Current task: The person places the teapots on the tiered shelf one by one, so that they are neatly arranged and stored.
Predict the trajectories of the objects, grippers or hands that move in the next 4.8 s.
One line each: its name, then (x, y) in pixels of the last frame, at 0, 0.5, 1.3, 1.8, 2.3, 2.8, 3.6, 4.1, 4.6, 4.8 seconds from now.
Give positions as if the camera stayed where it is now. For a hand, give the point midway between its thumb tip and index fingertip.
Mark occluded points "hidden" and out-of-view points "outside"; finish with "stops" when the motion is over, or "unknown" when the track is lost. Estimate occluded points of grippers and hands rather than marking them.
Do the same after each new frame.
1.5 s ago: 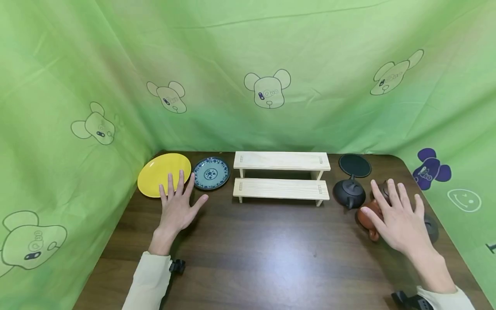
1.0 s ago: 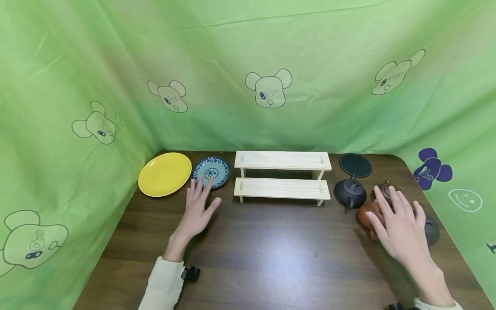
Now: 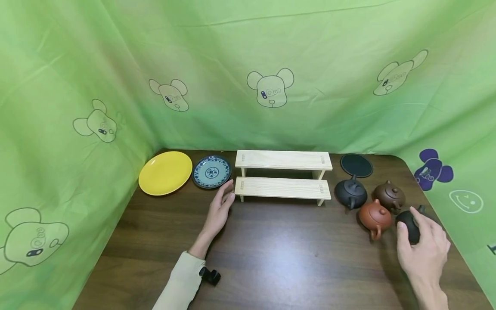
black clay teapot: (415, 226) (415, 226) (416, 227) (417, 226) (416, 226) (419, 226) (430, 222) (428, 220) (425, 218) (422, 217)
right hand: (415, 218) (442, 229) (442, 242) (432, 242) (427, 240) (430, 239) (440, 237) (439, 237) (436, 236) (433, 236)

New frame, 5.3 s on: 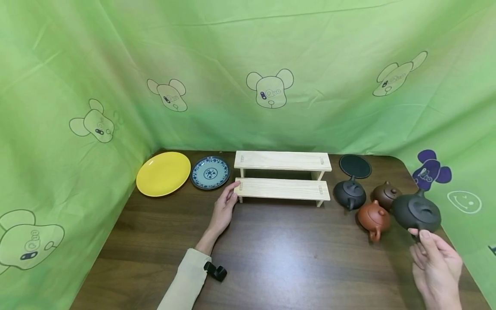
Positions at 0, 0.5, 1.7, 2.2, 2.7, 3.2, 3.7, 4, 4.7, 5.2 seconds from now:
black clay teapot: (415, 213) (400, 202) (343, 188) (321, 185) (309, 180) (301, 175) (292, 169) (287, 167) (277, 166) (270, 163)
right hand: (425, 233) (408, 223) (352, 208) (331, 204) (316, 200) (308, 193) (298, 187) (293, 183) (281, 180) (274, 176)

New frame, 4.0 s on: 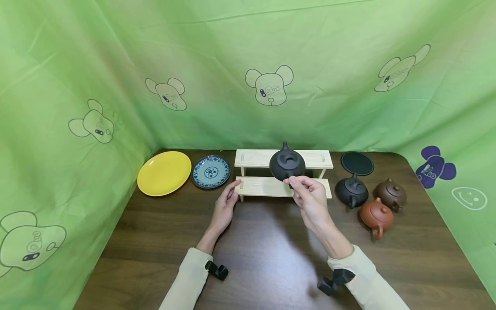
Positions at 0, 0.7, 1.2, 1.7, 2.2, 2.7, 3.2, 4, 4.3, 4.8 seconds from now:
black clay teapot: (288, 165) (277, 164) (271, 162) (265, 160) (262, 157) (261, 154) stops
right hand: (294, 181) (281, 179) (274, 175) (266, 172) (263, 167) (261, 163) (260, 160) (260, 161) (263, 162) (267, 164)

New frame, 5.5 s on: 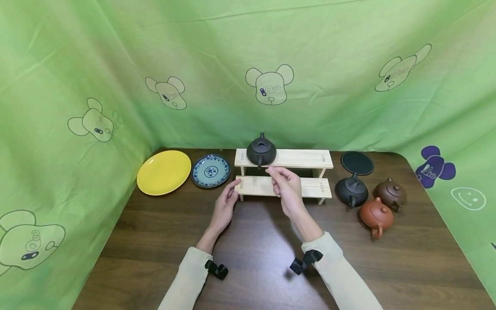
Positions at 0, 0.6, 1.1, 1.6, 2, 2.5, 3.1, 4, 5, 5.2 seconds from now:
right hand: (272, 170) (279, 176) (294, 181) (311, 185) (321, 189) (339, 189) (359, 196) (395, 198) (417, 203) (417, 204)

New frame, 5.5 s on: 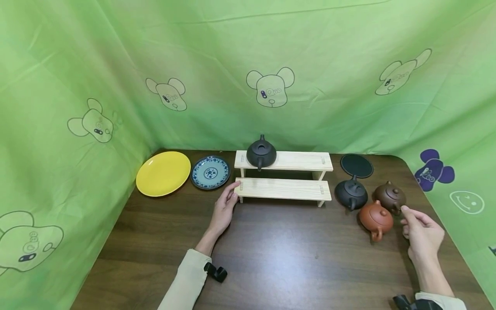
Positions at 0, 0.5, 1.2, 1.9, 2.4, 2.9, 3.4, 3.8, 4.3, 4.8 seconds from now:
dark brown clay teapot: (389, 197) (389, 197) (389, 198) (390, 199) (394, 198) (401, 198) (405, 196) (407, 194) (405, 192) (398, 191)
right hand: (410, 209) (404, 210) (403, 210) (404, 209) (408, 208) (413, 208) (418, 208) (420, 208) (419, 208) (412, 208)

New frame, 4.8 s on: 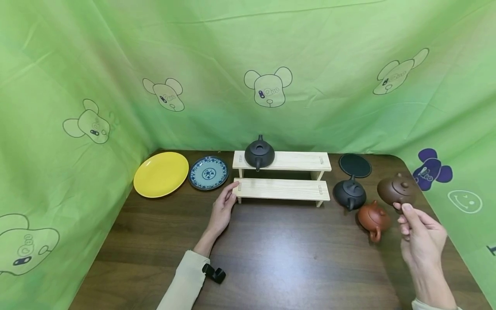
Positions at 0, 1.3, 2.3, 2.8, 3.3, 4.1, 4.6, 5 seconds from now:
dark brown clay teapot: (396, 191) (361, 183) (331, 176) (325, 169) (318, 163) (311, 158) stops
right hand: (410, 207) (373, 199) (341, 193) (335, 183) (326, 177) (317, 168) (314, 166) (314, 166)

